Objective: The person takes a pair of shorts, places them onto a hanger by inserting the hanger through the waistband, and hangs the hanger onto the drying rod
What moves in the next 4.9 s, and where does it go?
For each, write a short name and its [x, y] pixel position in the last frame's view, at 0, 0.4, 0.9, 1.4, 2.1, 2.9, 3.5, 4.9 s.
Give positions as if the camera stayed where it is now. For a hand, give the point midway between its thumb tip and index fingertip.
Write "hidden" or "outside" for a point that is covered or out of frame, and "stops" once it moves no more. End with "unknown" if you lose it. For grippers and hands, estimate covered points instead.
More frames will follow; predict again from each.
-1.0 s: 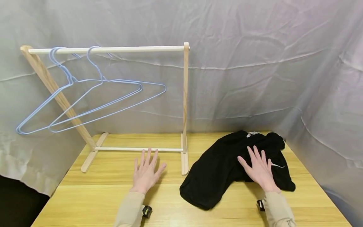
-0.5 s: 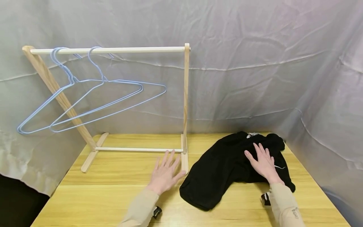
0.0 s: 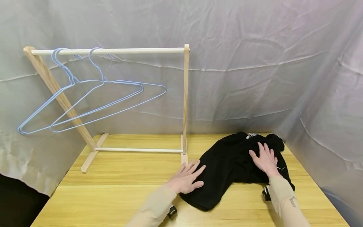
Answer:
black shorts with white drawstring: [236, 164] [236, 164] [238, 168] [236, 171] [222, 174] [229, 175] [229, 176] hidden
left hand: [205, 175] [211, 174] [213, 176] [209, 178] [179, 180] [215, 154] [214, 153] unknown
right hand: [255, 147] [259, 149] [257, 158] [255, 162] [250, 173] [259, 149] [255, 157] unknown

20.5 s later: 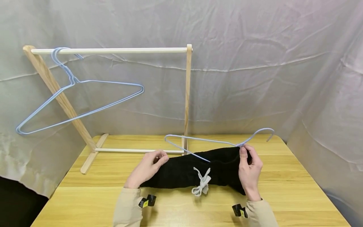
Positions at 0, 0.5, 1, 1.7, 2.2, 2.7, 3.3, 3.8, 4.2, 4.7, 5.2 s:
light blue wire hanger: [233, 154] [231, 155] [226, 157] [217, 161] [211, 162] [208, 162] [201, 158] [196, 155] [192, 152] stops
left hand: [169, 159] [153, 142] [150, 144] [172, 145] [188, 155] [190, 160] [178, 157] [173, 154] [170, 152] stops
right hand: [242, 147] [239, 147] [232, 150] [222, 154] [216, 155] [214, 155] [220, 152] [224, 150] stops

